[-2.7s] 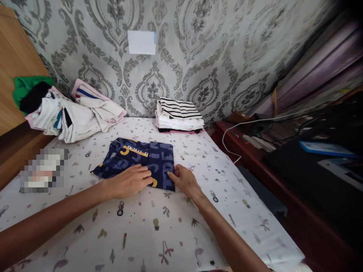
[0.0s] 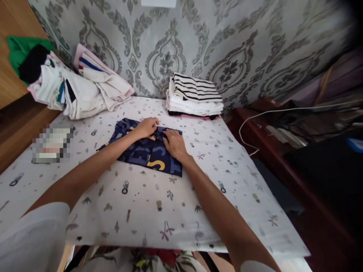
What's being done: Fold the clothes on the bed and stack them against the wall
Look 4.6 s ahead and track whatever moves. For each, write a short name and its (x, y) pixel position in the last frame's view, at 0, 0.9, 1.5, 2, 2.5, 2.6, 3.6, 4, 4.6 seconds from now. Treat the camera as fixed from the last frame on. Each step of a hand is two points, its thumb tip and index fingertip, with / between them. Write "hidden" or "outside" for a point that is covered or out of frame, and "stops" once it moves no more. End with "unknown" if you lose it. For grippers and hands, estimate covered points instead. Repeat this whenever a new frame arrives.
navy letter-print garment: (146, 147) (144, 144) (147, 145) (165, 152) (146, 152) (142, 151) (149, 143) (146, 145) (143, 144)
left hand: (154, 129)/(159, 128) (167, 149)/(171, 141) (173, 147)/(168, 136) (169, 147)/(168, 135) (142, 121)/(147, 133) (138, 122)/(142, 135) (149, 132)/(153, 124) (152, 139)/(155, 129) (154, 128)/(151, 129)
right hand: (164, 138)/(162, 133) (175, 152)/(180, 151) (179, 147)/(185, 149) (188, 144)/(192, 144) (146, 135)/(147, 128) (139, 136)/(140, 129) (134, 162)/(132, 151) (128, 173)/(130, 155) (137, 169)/(134, 160)

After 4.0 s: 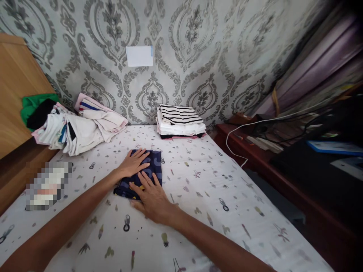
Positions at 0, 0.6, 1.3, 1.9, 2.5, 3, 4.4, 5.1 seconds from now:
navy letter-print garment: (143, 171) (140, 170) (139, 174) (143, 172) (182, 102) (183, 111) stops
white T-shirt with zigzag stripes: (105, 121) (105, 121) (105, 121) (105, 121) (105, 121) (105, 121) (148, 154) (143, 183)
left hand: (148, 163)/(149, 153) (149, 152)/(146, 153) (134, 157)/(132, 155) (132, 160)/(131, 158) (172, 104)/(168, 100) (166, 115)/(163, 115) unknown
right hand: (128, 204)/(128, 183) (137, 198)/(132, 188) (159, 175)/(162, 177) (156, 185)/(158, 182) (202, 102)/(204, 104) (169, 110)/(171, 105) (170, 139)/(167, 144) (156, 184)/(153, 186)

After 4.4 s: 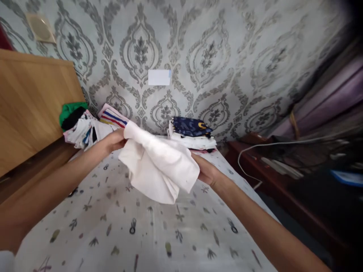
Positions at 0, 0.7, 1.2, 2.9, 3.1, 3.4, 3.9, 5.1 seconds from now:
white T-shirt with zigzag stripes: (159, 162) (151, 190) (170, 189) (190, 144) (179, 183) (178, 189) (173, 197) (168, 195)
right hand: (182, 152)/(179, 156) (165, 193)/(161, 195) (219, 182)/(221, 185) (273, 147)/(273, 147) (242, 195)/(252, 203) (248, 217)/(256, 225) (227, 198)/(230, 202) (183, 153)/(181, 145)

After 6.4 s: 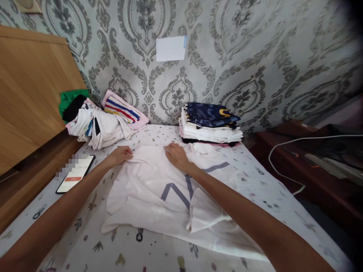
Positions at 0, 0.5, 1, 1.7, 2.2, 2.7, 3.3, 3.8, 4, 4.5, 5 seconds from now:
white T-shirt with zigzag stripes: (174, 193) (173, 192) (170, 193) (168, 193) (174, 192) (179, 225) (182, 218) (183, 220) (184, 221) (181, 216) (175, 210)
left hand: (134, 157)/(131, 155) (133, 153)/(132, 150) (131, 160)/(131, 159) (116, 177)/(117, 172) (131, 217)/(129, 218) outside (111, 198)/(108, 194) (116, 196)/(111, 197) (116, 189)/(113, 185) (105, 193)/(109, 187) (149, 179)/(152, 166)
right hand: (167, 151)/(165, 150) (147, 148)/(147, 148) (147, 141)/(144, 141) (152, 162)/(149, 157) (214, 221)/(212, 222) outside outside outside (124, 259)/(128, 265) outside (183, 201)/(180, 186)

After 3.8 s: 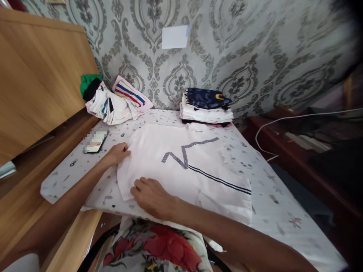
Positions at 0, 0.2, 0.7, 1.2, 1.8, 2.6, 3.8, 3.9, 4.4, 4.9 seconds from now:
left hand: (130, 153)/(126, 153) (130, 146)/(127, 146) (122, 150)/(124, 148) (155, 144)/(156, 136) (154, 136)/(154, 131) (175, 133)/(176, 129) (181, 217)/(195, 203) (171, 222)/(191, 205) (144, 182)/(149, 169) unknown
right hand: (136, 197)/(134, 198) (140, 177)/(142, 180) (133, 221)/(126, 210) (179, 158)/(178, 150) (210, 144)/(209, 139) (208, 133)/(206, 132) (234, 226)/(225, 203) (231, 228)/(224, 208) (221, 199)/(213, 193) (158, 238)/(142, 215)

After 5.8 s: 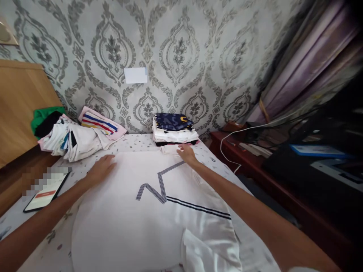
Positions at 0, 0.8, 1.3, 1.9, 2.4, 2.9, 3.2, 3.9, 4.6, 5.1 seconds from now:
white T-shirt with zigzag stripes: (154, 204) (151, 200) (149, 205) (148, 206) (148, 207) (149, 210) (150, 213) (151, 212) stops
left hand: (115, 163)/(116, 158) (123, 151)/(123, 152) (117, 164)/(119, 168) (120, 164)/(119, 166) (122, 165)/(120, 165) (116, 167)/(116, 166) (157, 182)/(159, 180) (164, 189)/(167, 194) (177, 183)/(181, 186) (183, 192)/(185, 191)
right hand: (177, 152)/(174, 149) (184, 137)/(181, 137) (200, 170)/(193, 169) (193, 160)/(189, 154) unknown

